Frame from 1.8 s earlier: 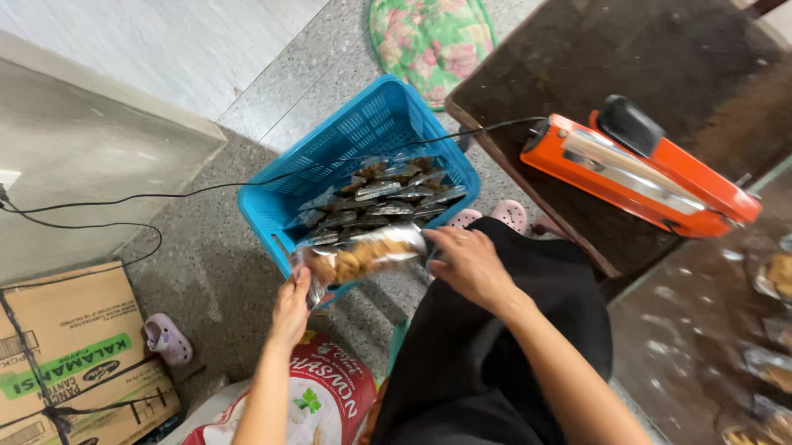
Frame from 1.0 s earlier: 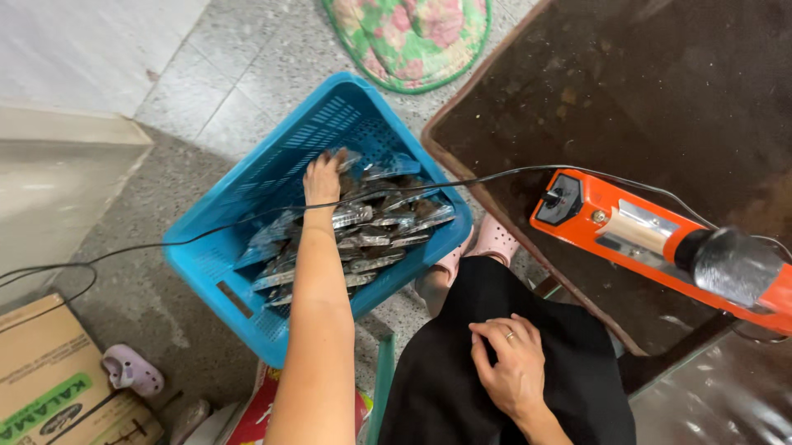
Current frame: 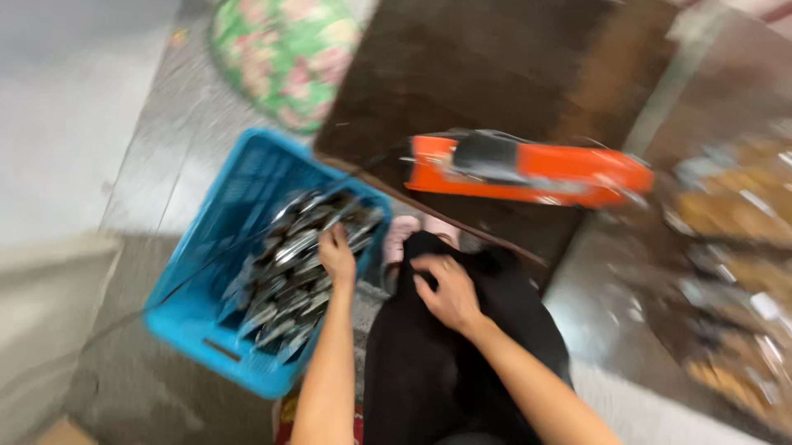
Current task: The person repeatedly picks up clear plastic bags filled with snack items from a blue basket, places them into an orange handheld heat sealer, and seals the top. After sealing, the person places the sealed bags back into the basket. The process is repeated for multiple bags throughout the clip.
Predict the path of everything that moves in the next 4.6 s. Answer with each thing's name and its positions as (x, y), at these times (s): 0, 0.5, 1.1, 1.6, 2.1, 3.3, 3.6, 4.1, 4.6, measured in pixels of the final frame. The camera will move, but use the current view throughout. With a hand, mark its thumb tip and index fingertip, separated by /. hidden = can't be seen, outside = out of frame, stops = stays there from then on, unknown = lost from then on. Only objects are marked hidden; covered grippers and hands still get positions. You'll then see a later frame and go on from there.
clear snack pouch: hidden outside outside (534, 349) (493, 294) (501, 297) (500, 298) (498, 292) (484, 309)
orange heat sealer with black-handled lever: (526, 171) (526, 171) (526, 171) (526, 171) (533, 198) (520, 190) (521, 191) (524, 189) (523, 168)
left hand: (340, 225)/(344, 233) outside outside (547, 147)/(530, 141) (523, 121)/(496, 121) (475, 116)/(461, 129) (477, 115)/(461, 128) (478, 110)/(464, 120) (546, 169)/(548, 150)
right hand: (415, 278)/(415, 265) outside outside (564, 362)/(543, 319) (518, 288)/(502, 266) (522, 293)/(507, 264) (522, 293)/(506, 265) (519, 289)/(507, 259) (499, 319)/(490, 281)

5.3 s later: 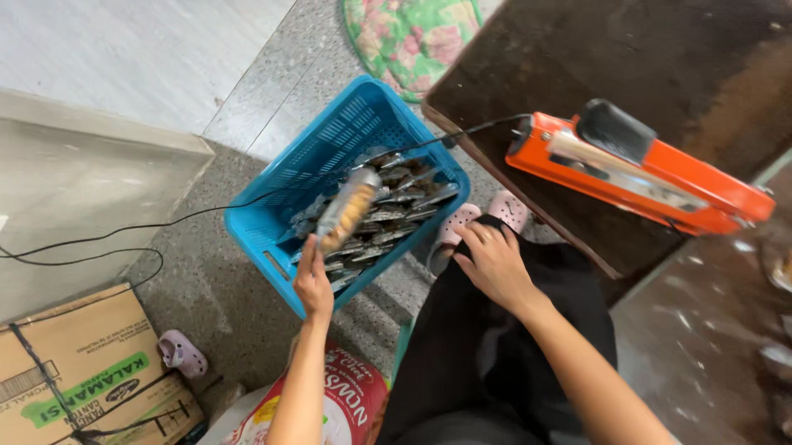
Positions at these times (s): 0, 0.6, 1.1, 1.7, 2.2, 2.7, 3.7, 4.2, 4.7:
clear snack pouch: (348, 211) (368, 146) (382, 154) hidden hidden hidden hidden hidden hidden
clear snack pouch: hidden hidden hidden hidden outside outside (671, 419) (626, 343) (636, 346)
orange heat sealer with black-handled lever: (643, 173) (643, 173) (643, 173) (643, 173) (643, 173) (643, 173) (643, 173) (627, 216) (625, 214)
left hand: (317, 257)/(312, 241) (367, 148)/(373, 136) (388, 155)/(382, 123) (569, 277)/(574, 283) outside outside (780, 171)/(754, 149) (682, 139)/(640, 141) (662, 136)/(615, 144)
right hand: (455, 259)/(456, 226) (475, 238)/(477, 230) (476, 233)/(477, 226) (601, 321)/(615, 302) outside outside (681, 409)/(638, 363) (643, 329)/(609, 305) (654, 329)/(623, 302)

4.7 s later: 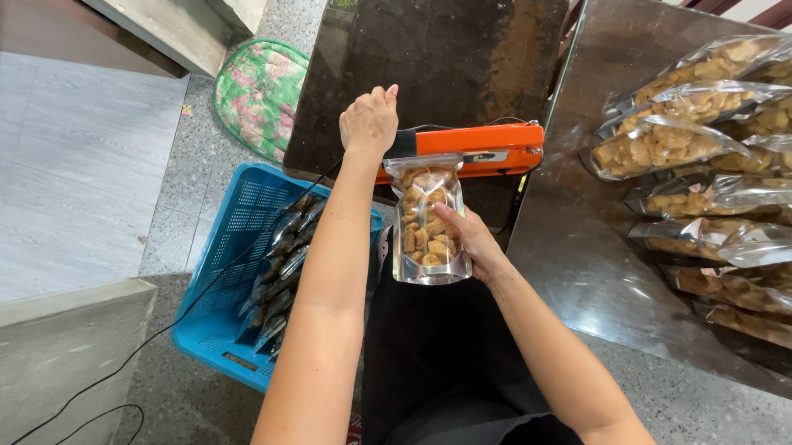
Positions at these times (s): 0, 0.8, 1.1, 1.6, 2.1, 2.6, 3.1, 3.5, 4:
clear snack pouch: (428, 220) (425, 223) (423, 223) (426, 222) (414, 250) (250, 270) (205, 285) (236, 289) (231, 308)
orange heat sealer with black-handled lever: (445, 148) (451, 148) (452, 147) (454, 147) (428, 125) stops
left hand: (393, 87)/(382, 105) (389, 86)/(387, 103) (389, 88)/(385, 102) (385, 86)/(379, 94) (384, 116)/(382, 91) (221, 305)/(219, 297) (194, 308)/(187, 305) (229, 289)/(228, 284) (233, 289)/(221, 286)
right hand: (438, 205)/(427, 201) (434, 210)/(425, 202) (434, 211)/(423, 201) (434, 209)/(423, 200) (421, 255)/(416, 224) (306, 259)/(278, 232) (347, 248)/(340, 235) (345, 242)/(341, 235) (349, 237)/(348, 232)

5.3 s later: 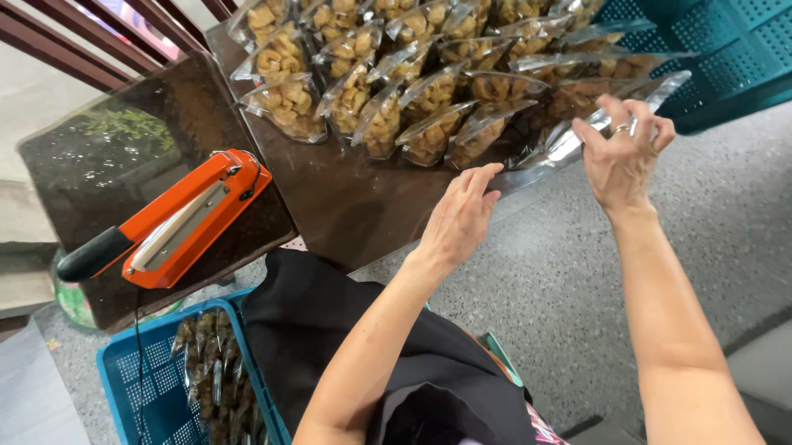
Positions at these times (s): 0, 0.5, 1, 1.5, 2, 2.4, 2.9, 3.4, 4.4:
clear snack pouch: (563, 148) (406, 262) (240, 296) (201, 293) (190, 288) (185, 289) stops
orange heat sealer with black-handled lever: (183, 219) (183, 219) (183, 219) (183, 219) (233, 211) stops
left hand: (497, 198)/(497, 165) (405, 255)/(402, 223) (168, 284)/(194, 270) (79, 217)/(83, 226) (118, 214)/(131, 226) (118, 218)/(133, 230) (125, 221)/(146, 230) stops
right hand: (587, 133)/(578, 132) (426, 238)/(410, 229) (267, 293)/(261, 255) (215, 269)/(221, 273) (204, 265)/(208, 267) (198, 263)/(205, 264) (196, 268)/(204, 266) stops

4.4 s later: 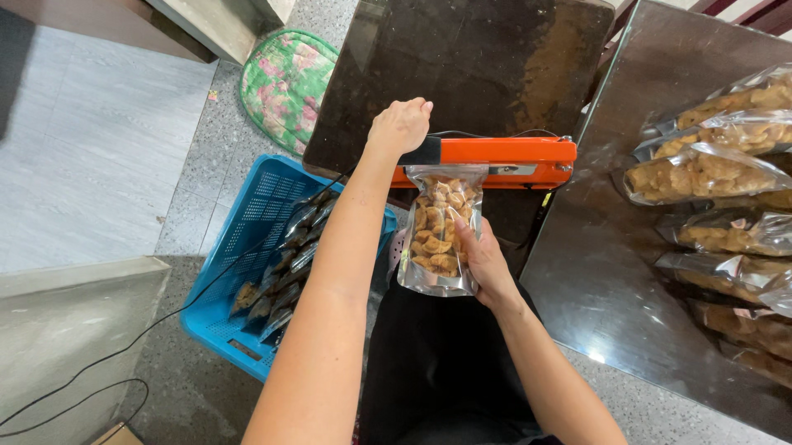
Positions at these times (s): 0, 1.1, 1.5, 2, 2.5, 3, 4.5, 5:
clear snack pouch: (442, 230) (296, 266) (244, 249) (246, 233) (253, 253) (241, 260) hidden hidden
clear snack pouch: hidden hidden hidden hidden hidden hidden outside (616, 400)
orange heat sealer with black-handled lever: (474, 158) (468, 130) stops
left hand: (427, 103)/(421, 116) (267, 289)/(268, 268) (242, 280)/(235, 272) (228, 255)/(222, 243) (253, 255)/(255, 246) (271, 254)/(246, 254) outside (542, 298)/(550, 286)
right hand: (461, 219)/(454, 212) (347, 264)/(320, 230) (372, 258)/(364, 243) (379, 251)/(376, 242) (371, 248)/(367, 240) (377, 248)/(376, 241) outside (688, 396)/(738, 329)

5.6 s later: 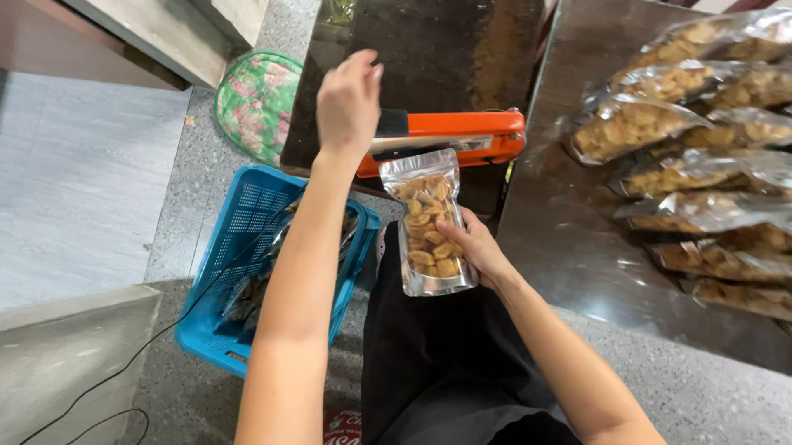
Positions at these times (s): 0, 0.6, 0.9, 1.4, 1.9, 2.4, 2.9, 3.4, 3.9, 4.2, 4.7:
clear snack pouch: (429, 224) (430, 206) (425, 205) (424, 205) (424, 205) (425, 206) (426, 206) (418, 239) (296, 253) (259, 249) (257, 249)
orange heat sealer with black-handled lever: (433, 136) (444, 141) (442, 140) (446, 140) (449, 139) (449, 139) (450, 139) (441, 115) stops
left hand: (377, 70)/(372, 57) (389, 80)/(382, 92) (382, 83)/(375, 95) (382, 86)/(380, 93) (384, 88)/(384, 93) (385, 88)/(385, 93) (387, 86)/(385, 95) (397, 169)/(392, 127) (276, 285)/(276, 266) (269, 282)/(258, 270) (252, 245)/(253, 235)
right hand: (441, 221)/(440, 208) (440, 194)/(434, 188) (435, 193)/(431, 186) (432, 194)/(432, 185) (433, 192)/(435, 184) (434, 193)/(434, 184) (435, 196)/(438, 187) (424, 255)/(430, 214) (327, 238)/(298, 217) (357, 244)/(342, 227) (370, 218)/(369, 210)

